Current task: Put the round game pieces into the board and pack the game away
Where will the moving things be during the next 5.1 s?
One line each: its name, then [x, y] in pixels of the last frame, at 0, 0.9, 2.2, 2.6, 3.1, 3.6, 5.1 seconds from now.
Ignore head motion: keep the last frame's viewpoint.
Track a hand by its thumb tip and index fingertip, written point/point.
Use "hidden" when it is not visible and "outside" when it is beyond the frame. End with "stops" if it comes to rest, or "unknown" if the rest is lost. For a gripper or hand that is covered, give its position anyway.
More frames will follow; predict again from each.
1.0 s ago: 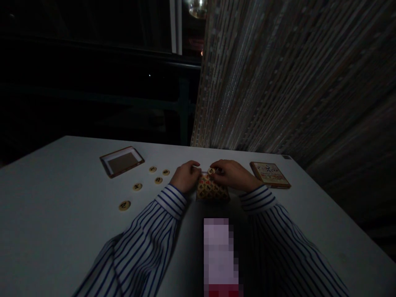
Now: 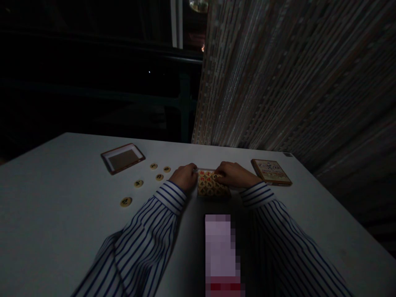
left hand: [196, 173]/[197, 169] [197, 174]/[198, 169] [196, 173]/[197, 169] [197, 174]/[198, 169] [194, 202]/[196, 190] [198, 207]/[201, 196] [194, 208]/[199, 201]
right hand: [217, 180]/[215, 175] [219, 177]/[214, 176] [222, 171]/[218, 170] [228, 169]/[222, 164] [231, 201]/[227, 181] [230, 200]/[227, 182] [226, 201]/[225, 183]

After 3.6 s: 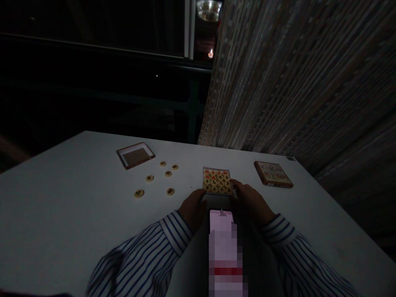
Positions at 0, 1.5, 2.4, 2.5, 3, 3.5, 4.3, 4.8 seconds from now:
round wooden game piece: [139, 193] [139, 193] [139, 193] [139, 193] [139, 193] [138, 193] [138, 190] [144, 184]
left hand: [204, 202]/[207, 192] [200, 202]/[204, 196] [197, 202]/[201, 197] [191, 202]/[196, 198] [139, 194]/[141, 191] [140, 197]/[139, 186] [139, 194]/[138, 183] [146, 188]/[144, 176]
right hand: [233, 197]/[231, 180] [230, 198]/[229, 182] [226, 186]/[227, 175] [223, 185]/[223, 174] [184, 190]/[182, 181] [159, 196]/[159, 187] [155, 192]/[156, 185] [168, 177]/[166, 168]

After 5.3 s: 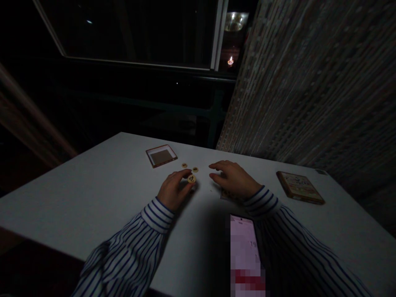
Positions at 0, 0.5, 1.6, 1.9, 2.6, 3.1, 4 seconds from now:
round wooden game piece: [191, 179] [210, 178] [228, 177] stops
left hand: [194, 184]/[191, 171] [212, 183]/[210, 171] [230, 182]/[228, 172] [227, 181]/[225, 173] [226, 179]/[223, 176] [224, 178]/[222, 176] [222, 178]/[222, 177]
right hand: [212, 175]/[208, 167] [231, 174]/[226, 170] [233, 177]/[229, 177] [232, 178]/[229, 177] [230, 179]/[225, 176] stops

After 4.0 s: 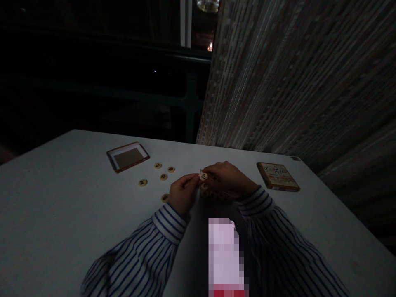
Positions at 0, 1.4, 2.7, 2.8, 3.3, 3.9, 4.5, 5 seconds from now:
round wooden game piece: [204, 176] [215, 177] hidden hidden hidden hidden hidden hidden
right hand: [206, 181]/[202, 175] [213, 181]/[211, 176] [214, 180]/[211, 178] [214, 180]/[211, 178] [214, 180]/[211, 179] [220, 173]/[216, 170] [216, 181]/[212, 178] [216, 181]/[211, 178]

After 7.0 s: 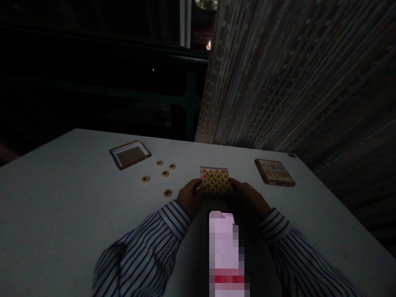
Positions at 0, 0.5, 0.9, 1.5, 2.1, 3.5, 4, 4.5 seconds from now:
round wooden game piece: [168, 192] [168, 192] [168, 192] [168, 192] [168, 193] [181, 176] [194, 167] [196, 167]
left hand: [203, 188]/[204, 182] [203, 189]/[204, 182] [195, 183]/[195, 175] [173, 196]/[174, 186] [173, 198]/[171, 187] [188, 180]/[184, 174] [202, 169]/[198, 164] [200, 171]/[195, 168]
right hand: [231, 198]/[228, 179] [231, 198]/[228, 181] [230, 192]/[231, 177] [205, 181]/[204, 177] [192, 184]/[190, 176] [207, 170]/[203, 161] [214, 165]/[212, 157] [207, 164]/[203, 162]

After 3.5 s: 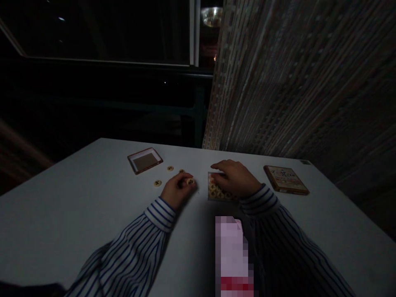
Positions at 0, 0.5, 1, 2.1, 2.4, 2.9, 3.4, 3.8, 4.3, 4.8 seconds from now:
round wooden game piece: [190, 181] [202, 173] [204, 173] [206, 174] [206, 174] [208, 174] [215, 174] [216, 177] [216, 178] hidden
left hand: [196, 185]/[193, 179] [210, 175]/[206, 170] [208, 176]/[202, 173] [205, 173]/[204, 172] [205, 173]/[203, 172] [206, 174]/[204, 173] [206, 177]/[206, 176] stops
right hand: [214, 175]/[211, 167] [221, 171]/[219, 163] [214, 170]/[211, 168] [208, 177]/[204, 173] [207, 176]/[203, 172] [209, 177]/[206, 172] [215, 176]/[214, 174] [213, 180]/[213, 176] stops

